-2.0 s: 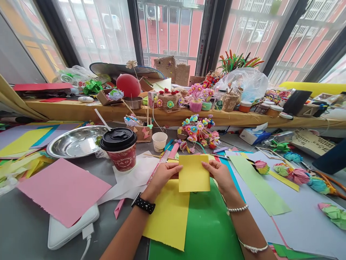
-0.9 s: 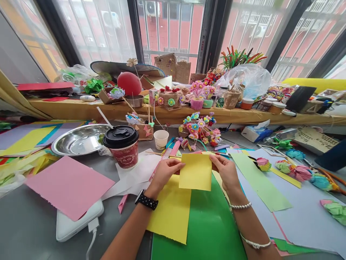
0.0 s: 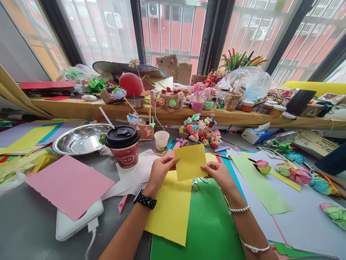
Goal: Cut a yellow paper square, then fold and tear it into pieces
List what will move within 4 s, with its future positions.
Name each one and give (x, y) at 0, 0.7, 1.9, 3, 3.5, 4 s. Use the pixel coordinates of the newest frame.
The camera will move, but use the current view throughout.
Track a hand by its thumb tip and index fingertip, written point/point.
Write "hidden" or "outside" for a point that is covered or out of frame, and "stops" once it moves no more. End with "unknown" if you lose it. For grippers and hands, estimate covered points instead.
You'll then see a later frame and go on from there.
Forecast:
small yellow paper square: (191, 162) (193, 159) (193, 162) (192, 151) (193, 151) (192, 155)
left hand: (181, 159)/(181, 161) (182, 162)/(181, 164) (189, 164)/(188, 166) (186, 161)/(184, 165) (187, 162)/(186, 164) (193, 169)/(192, 167)

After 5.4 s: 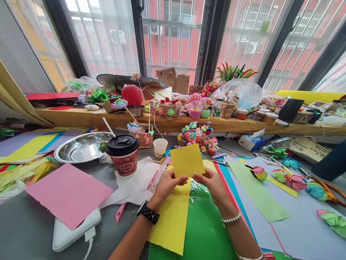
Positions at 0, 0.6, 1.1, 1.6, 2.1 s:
small yellow paper square: (188, 161) (188, 160) (187, 162) (178, 160) (187, 162)
left hand: (189, 177)/(187, 176) (191, 178)/(188, 176) (188, 175)/(187, 172) (180, 167)/(181, 167) (192, 180)/(190, 187)
right hand: (194, 175)/(193, 171) (198, 168)/(195, 172) (200, 166)/(196, 171) (207, 163)/(200, 165) (192, 172)/(191, 175)

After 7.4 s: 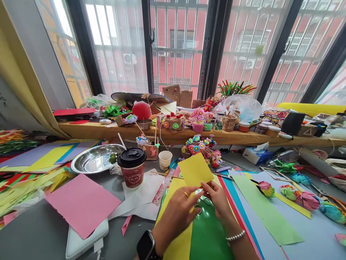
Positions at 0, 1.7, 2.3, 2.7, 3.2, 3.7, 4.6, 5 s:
small yellow paper square: (196, 170) (194, 172) (195, 172) (194, 172) (192, 174) (188, 193) (188, 224) (188, 224)
white paper tissue: (141, 198) (222, 198) (151, 182) (150, 183) (152, 186) (148, 199) stops
left hand: (195, 207)/(200, 194) (209, 207)/(217, 203) (144, 190)/(144, 192) (141, 192)/(141, 197) (148, 192)/(147, 188) (176, 174)/(171, 165) (187, 192)/(185, 181) (189, 195)/(188, 184)
right hand: (202, 182)/(200, 183) (202, 180)/(200, 176) (201, 181)/(200, 184) (201, 181)/(199, 184) (199, 182)/(197, 183) (199, 183)/(196, 186) (190, 197)/(188, 201) (190, 197)/(189, 202)

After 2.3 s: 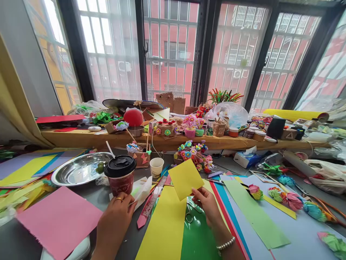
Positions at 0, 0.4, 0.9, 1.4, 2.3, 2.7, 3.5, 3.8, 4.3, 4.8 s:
small yellow paper square: (186, 178) (185, 179) (183, 180) (178, 201) (178, 234) (178, 235) (175, 226) (171, 227) (175, 228) (179, 224)
white paper tissue: (140, 191) (139, 192) (142, 195) (134, 209) stops
left hand: (133, 200)/(133, 202) (130, 203)/(130, 208) (137, 202)/(137, 198) (167, 181)/(162, 172) (178, 200)/(176, 188) (179, 203)/(179, 191) (175, 199)/(174, 191) (173, 198)/(171, 190) (176, 199)/(173, 190) (171, 194)/(165, 188)
right hand: (192, 188)/(191, 191) (192, 188)/(190, 190) (191, 189)/(188, 189) (190, 189)/(187, 193) (180, 205)/(179, 209) (180, 204)/(179, 210) (183, 201)/(181, 207) (184, 200)/(183, 205) (182, 201)/(182, 203) (185, 197)/(185, 200)

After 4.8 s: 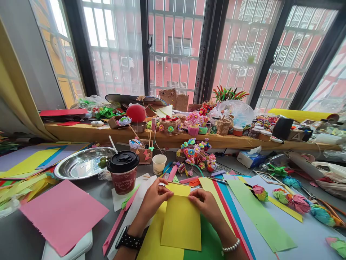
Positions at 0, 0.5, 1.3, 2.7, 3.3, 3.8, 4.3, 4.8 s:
small yellow paper square: (182, 222) (183, 229) (180, 228) (191, 204) (193, 189) (186, 182) (182, 188) (192, 177)
left hand: (174, 192)/(167, 185) (181, 198)/(177, 187) (180, 197)/(176, 188) (170, 186)/(164, 179) (184, 193)/(185, 191) (178, 187)/(178, 191) (182, 194)/(180, 198) (170, 184)/(169, 187)
right hand: (189, 195)/(188, 199) (185, 199)/(184, 202) (186, 200)/(184, 204) (199, 187)/(197, 189) (206, 182)/(205, 184) (195, 190)/(199, 175) (181, 210)/(190, 175) (208, 185)/(208, 176)

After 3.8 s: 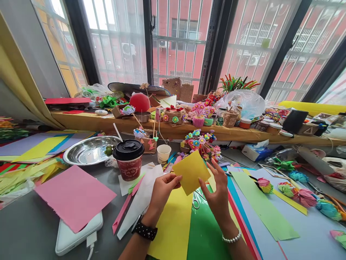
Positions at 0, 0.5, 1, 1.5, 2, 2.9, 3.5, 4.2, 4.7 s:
small yellow paper square: (191, 172) (187, 177) (197, 167) (197, 170) (212, 155) (202, 166) (205, 167) (207, 170) (206, 171)
left hand: (183, 176)/(183, 179) (187, 183)/(185, 187) (175, 173)/(174, 176) (178, 164)/(181, 152) (196, 146)/(194, 149) (194, 160)/(196, 161) (195, 161)/(196, 163) (197, 163)/(198, 165) (197, 161)/(196, 168)
right hand: (201, 180)/(205, 165) (186, 198)/(196, 165) (213, 176)/(213, 167) (210, 176)/(208, 170) (218, 158)/(225, 143) (203, 159)/(197, 158) (207, 163)/(200, 160) (208, 163)/(199, 160) (206, 161)/(200, 157)

